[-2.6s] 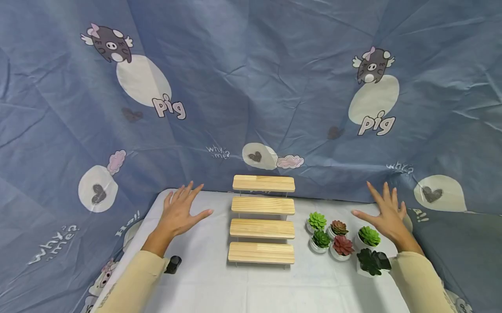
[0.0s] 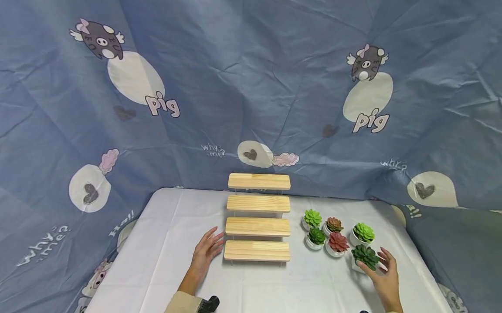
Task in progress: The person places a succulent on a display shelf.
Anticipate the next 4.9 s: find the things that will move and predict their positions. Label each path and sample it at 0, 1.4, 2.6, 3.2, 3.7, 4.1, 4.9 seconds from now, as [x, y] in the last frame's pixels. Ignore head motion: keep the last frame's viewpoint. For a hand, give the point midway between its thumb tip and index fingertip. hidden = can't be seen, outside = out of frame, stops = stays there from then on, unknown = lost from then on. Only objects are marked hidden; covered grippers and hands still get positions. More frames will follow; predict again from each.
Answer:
dark green succulent in square white pot: [363, 259] [364, 259] [363, 256] [359, 244] [345, 227] [330, 212] [301, 184]
left hand: [210, 231] [224, 248] stops
right hand: [366, 252] [360, 260] [358, 257] [354, 244] [340, 227] [326, 211] [302, 184]

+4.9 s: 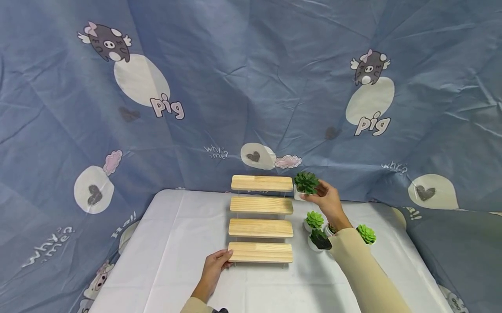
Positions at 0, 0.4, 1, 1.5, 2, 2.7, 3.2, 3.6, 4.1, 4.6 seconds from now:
dark green succulent in square white pot: [304, 186] [288, 176] [264, 172] [250, 172] [241, 173] stops
right hand: [305, 186] [283, 177] [260, 173] [246, 173] [236, 173] [239, 173] [265, 182] [288, 193] [320, 213] [338, 232]

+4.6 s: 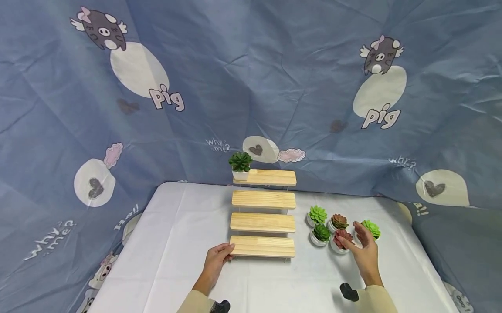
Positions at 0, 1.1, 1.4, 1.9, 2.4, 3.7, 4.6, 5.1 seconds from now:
red succulent in round white pot: [340, 241] [343, 240] [343, 240] [344, 241] [347, 242] [325, 211] [301, 182] [288, 171]
right hand: [342, 228] [337, 244] [336, 244] [338, 245] [340, 245] [319, 212] [295, 184] [282, 174]

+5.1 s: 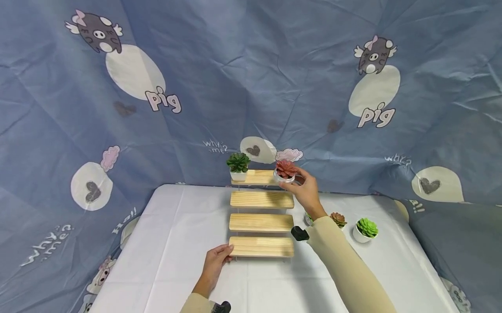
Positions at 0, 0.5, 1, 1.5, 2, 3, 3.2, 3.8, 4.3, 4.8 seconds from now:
red succulent in round white pot: [285, 171] [274, 168] [266, 169] [262, 168] stops
right hand: [279, 174] [267, 171] [260, 171] [256, 171] [257, 171] [302, 196] [309, 204] [322, 230] [318, 235] [315, 235]

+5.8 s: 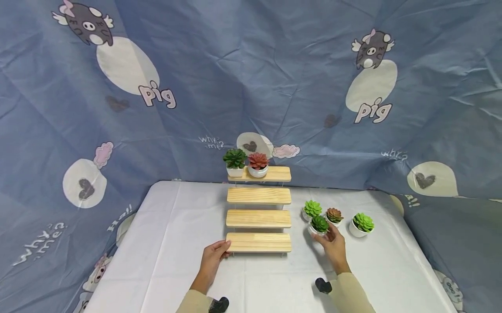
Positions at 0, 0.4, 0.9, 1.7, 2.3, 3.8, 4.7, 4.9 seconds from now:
small deep green succulent in round white pot: [318, 226] [321, 219] [315, 207] [299, 181] [288, 169] [280, 166] stops
right hand: [314, 228] [316, 220] [310, 207] [293, 183] [283, 171] [281, 169] [333, 191] [348, 198]

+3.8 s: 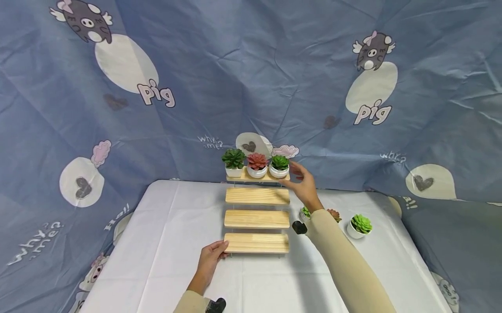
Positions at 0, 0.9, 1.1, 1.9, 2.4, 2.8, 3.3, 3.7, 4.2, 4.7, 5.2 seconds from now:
lime green succulent in wide round white pot: [359, 226] [359, 226] [359, 226] [359, 226] [361, 225] [363, 225] [368, 226] [369, 225] [355, 221] [330, 212] [313, 202]
right hand: [280, 170] [332, 193] [347, 200] [359, 223] [355, 226] [356, 226] [361, 226] [358, 224] [343, 219] [319, 211] [303, 200]

